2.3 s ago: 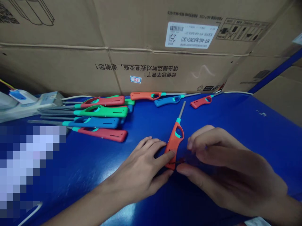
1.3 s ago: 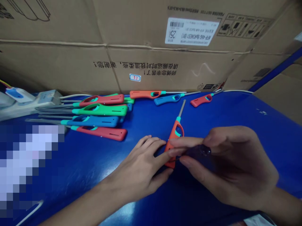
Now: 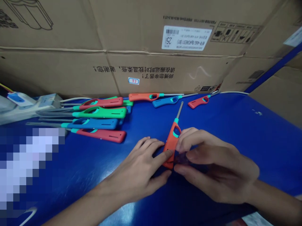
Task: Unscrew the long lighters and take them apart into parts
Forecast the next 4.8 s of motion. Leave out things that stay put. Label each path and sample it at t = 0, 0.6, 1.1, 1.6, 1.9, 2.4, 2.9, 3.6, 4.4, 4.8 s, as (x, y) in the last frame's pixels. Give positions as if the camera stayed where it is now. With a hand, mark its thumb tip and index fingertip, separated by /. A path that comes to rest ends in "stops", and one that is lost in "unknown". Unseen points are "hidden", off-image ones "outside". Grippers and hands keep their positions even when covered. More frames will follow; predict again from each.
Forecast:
orange long lighter: (172, 139) (171, 139) (171, 139) (171, 139) (171, 139) (173, 141) (167, 139) (165, 141) (164, 142) (162, 143)
purple-handled screwdriver: (185, 158) (183, 152) (189, 152) (185, 161) (188, 151) (189, 147) (174, 153) (162, 158) (161, 161) (163, 162)
left hand: (168, 172)/(173, 156) (169, 169)/(173, 155) (167, 168)/(169, 161) (167, 169)/(170, 160) (167, 168)/(170, 163) (165, 164)/(166, 170) (150, 154)/(151, 160) (143, 146)/(140, 147) (142, 149)/(140, 150) (139, 147)/(136, 148)
right hand: (182, 167)/(186, 166) (190, 163)/(190, 157) (191, 162)/(198, 147) (185, 168)/(180, 161) (198, 156)/(192, 140) (188, 149)/(177, 131) (161, 159)/(156, 153) (156, 156)/(152, 151) (155, 159)/(151, 151) (154, 157)/(152, 142)

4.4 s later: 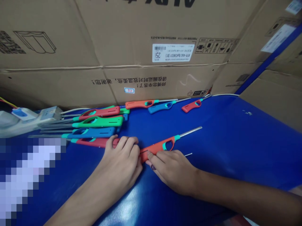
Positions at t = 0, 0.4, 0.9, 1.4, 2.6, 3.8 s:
purple-handled screwdriver: (158, 166) (159, 166) (159, 167) (158, 166) (158, 169) (166, 182)
left hand: (138, 155)/(137, 156) (136, 153)/(133, 154) (132, 150)/(134, 154) (136, 151)/(133, 156) (136, 152)/(131, 160) (145, 158)/(146, 165)
right hand: (152, 164)/(148, 156) (150, 162)/(148, 148) (150, 162)/(149, 149) (152, 162)/(149, 150) (155, 165)/(148, 151) (159, 173)/(158, 175)

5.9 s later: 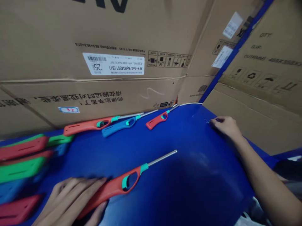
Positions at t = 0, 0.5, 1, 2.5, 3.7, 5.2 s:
orange long lighter: hidden hidden (118, 185) outside outside outside
red long lighter: (159, 119) (159, 119) (159, 119) (164, 127) (140, 167) (143, 179)
purple-handled screwdriver: (220, 120) (223, 119) (186, 126) (172, 139) (151, 190) (114, 195)
right hand: (211, 118)/(212, 117) (213, 119)/(215, 120) (177, 123)/(177, 122) (166, 137)/(159, 132) (141, 185)/(135, 180) (95, 220)/(105, 211)

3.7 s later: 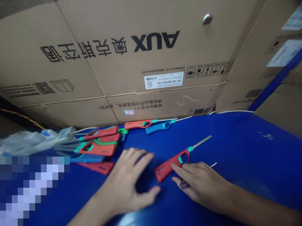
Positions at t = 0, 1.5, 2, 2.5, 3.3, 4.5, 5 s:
red long lighter: (176, 163) (179, 174) (179, 174) (180, 171) (180, 175) hidden (166, 188)
purple-handled screwdriver: (188, 183) (165, 165) (159, 166) (155, 176) (154, 171) (154, 166) (154, 208)
left hand: (152, 183)/(152, 155) (169, 196)/(162, 186) (165, 191)/(163, 185) (163, 191)/(165, 178) (164, 192)/(162, 189) (162, 190)/(163, 184) (163, 188)/(164, 183)
right hand: (178, 175)/(172, 170) (155, 175)/(160, 173) (154, 178)/(155, 167) (156, 187)/(148, 171) (165, 181)/(152, 173) (157, 173)/(153, 170) (168, 174)/(162, 182)

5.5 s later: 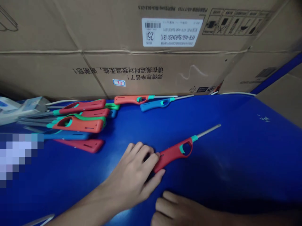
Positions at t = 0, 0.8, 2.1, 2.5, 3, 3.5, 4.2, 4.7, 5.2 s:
red long lighter: (177, 151) (178, 154) (176, 157) (176, 157) (177, 156) (174, 156) (159, 158) stops
purple-handled screwdriver: (163, 173) (173, 147) (165, 153) (161, 166) (176, 151) (161, 149) (154, 152) (155, 152) (156, 147)
left hand: (161, 169)/(159, 163) (163, 170)/(159, 165) (157, 165)/(162, 168) (158, 170)/(161, 169) (158, 170)/(159, 171) (153, 162)/(154, 170) (137, 150)/(135, 157) (139, 150)/(134, 156) (134, 162)/(134, 169)
right hand: (146, 222)/outside (160, 159)/(163, 163) (164, 167)/(155, 165) (156, 171)/(158, 153) (171, 166)/(161, 163) (172, 158)/(160, 153) (159, 164)/(156, 148) (160, 160)/(161, 155) (162, 155)/(164, 154)

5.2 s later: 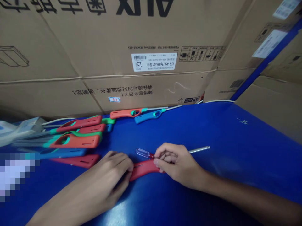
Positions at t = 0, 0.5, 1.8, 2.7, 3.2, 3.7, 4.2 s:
purple-handled screwdriver: (149, 155) (149, 156) (148, 158) (149, 158) (148, 161) (149, 159) (150, 159)
left hand: (130, 172)/(130, 180) (125, 172)/(129, 181) (127, 164)/(127, 173) (129, 159)/(125, 168) (128, 156)/(123, 166) (130, 162)/(130, 168) (130, 158)/(125, 168)
right hand: (155, 163)/(156, 161) (155, 164)/(157, 163) (154, 166)/(155, 166) (153, 166)/(157, 162) (153, 170)/(156, 163) (154, 167)/(156, 166) (155, 166)/(155, 156)

